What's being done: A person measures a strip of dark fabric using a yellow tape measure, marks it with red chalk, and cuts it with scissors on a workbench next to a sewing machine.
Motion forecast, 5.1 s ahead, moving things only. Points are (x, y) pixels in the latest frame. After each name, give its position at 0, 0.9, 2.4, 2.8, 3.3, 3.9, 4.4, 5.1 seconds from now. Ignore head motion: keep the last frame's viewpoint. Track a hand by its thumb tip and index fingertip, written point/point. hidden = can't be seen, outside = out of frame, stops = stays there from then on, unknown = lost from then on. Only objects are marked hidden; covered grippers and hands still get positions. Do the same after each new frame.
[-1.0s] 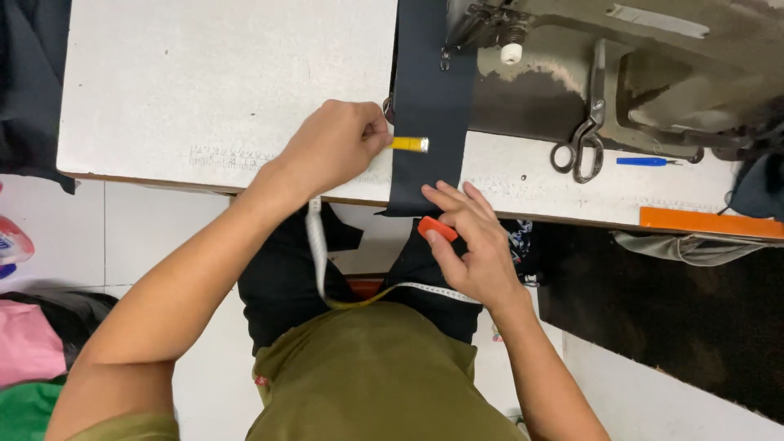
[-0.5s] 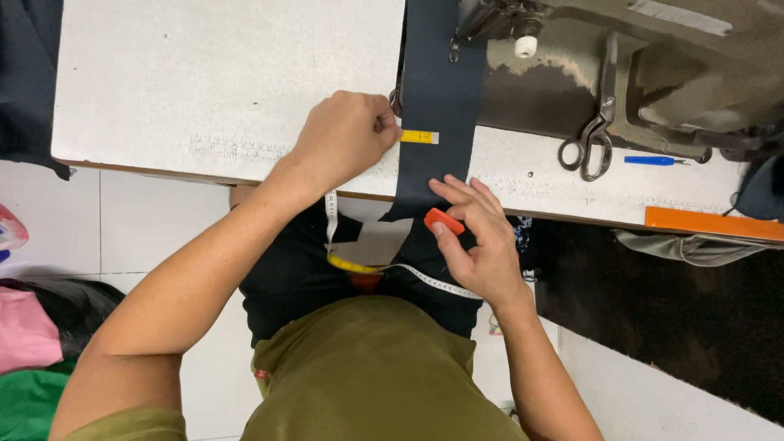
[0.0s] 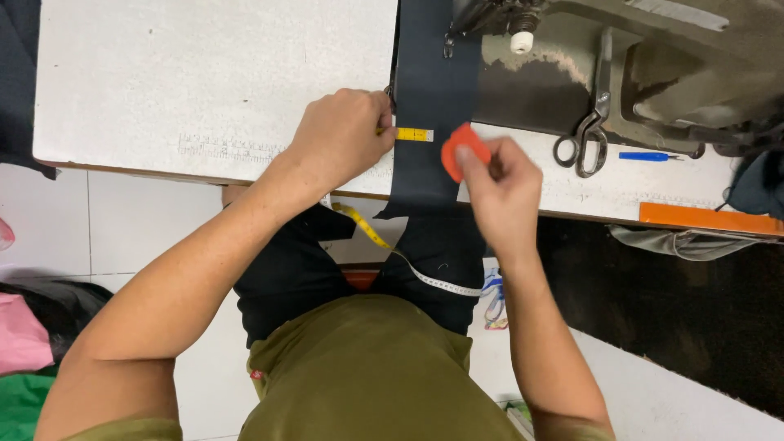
yellow and white tape measure: (410, 134) (411, 129) (425, 137) (424, 136) (423, 136) (440, 164) (430, 149) (428, 149)
red tailor's chalk: (463, 149) (452, 127) (450, 232) (473, 144) (464, 134) (492, 133) (476, 193) (482, 180)
dark fabric strip: (434, 108) (434, 108) (455, 125) (450, 118) (450, 118) (450, 118) (458, 162) (453, 157)
left hand: (384, 131)/(379, 131) (384, 122)/(381, 126) (399, 129)/(397, 132) (398, 127)/(392, 131) (394, 128)/(392, 133) (424, 168)/(414, 171) (405, 140)/(403, 145) (404, 133)/(400, 147)
right hand: (464, 150)/(467, 161) (452, 131)/(456, 147) (439, 232)/(449, 243) (473, 144)/(475, 161) (466, 133)/(466, 151) (491, 138)/(491, 145) (465, 192)/(468, 201) (479, 179)/(475, 179)

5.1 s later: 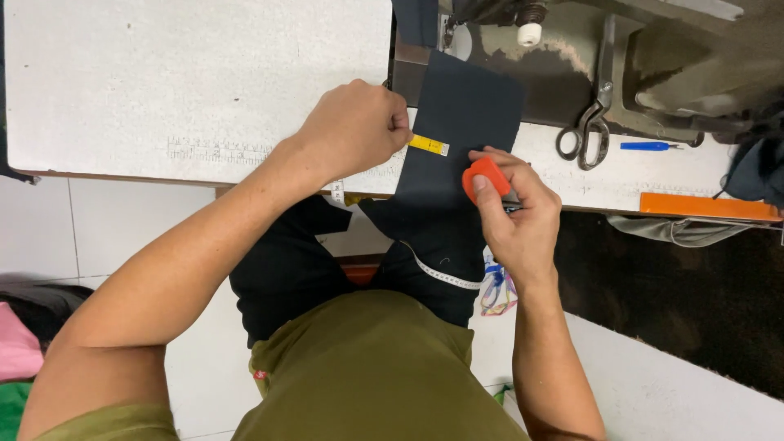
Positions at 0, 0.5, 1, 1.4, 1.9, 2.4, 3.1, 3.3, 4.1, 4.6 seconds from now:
yellow and white tape measure: (426, 145) (425, 144) (424, 143) (450, 122) (433, 205) (430, 121) (433, 126) (429, 121) stops
red tailor's chalk: (485, 178) (479, 149) (466, 149) (469, 142) (473, 183) (477, 192) (474, 187) (475, 186) (479, 173) (466, 122)
dark fabric strip: (453, 153) (445, 155) (445, 155) (445, 155) (443, 174) (447, 185) (444, 181) stops
left hand: (401, 129)/(397, 143) (399, 127)/(395, 144) (395, 132)/(396, 139) (431, 131)/(424, 131) (412, 214)/(408, 218) (409, 113)/(394, 127) (413, 112)/(403, 123) (402, 107)/(395, 126) stops
right hand: (482, 177)/(477, 176) (478, 147)/(478, 174) (467, 149)/(464, 168) (463, 145)/(468, 170) (464, 180)/(464, 184) (472, 193)/(472, 193) (468, 188)/(468, 192) (469, 187)/(470, 192) (477, 176)/(473, 177) (463, 121)/(482, 153)

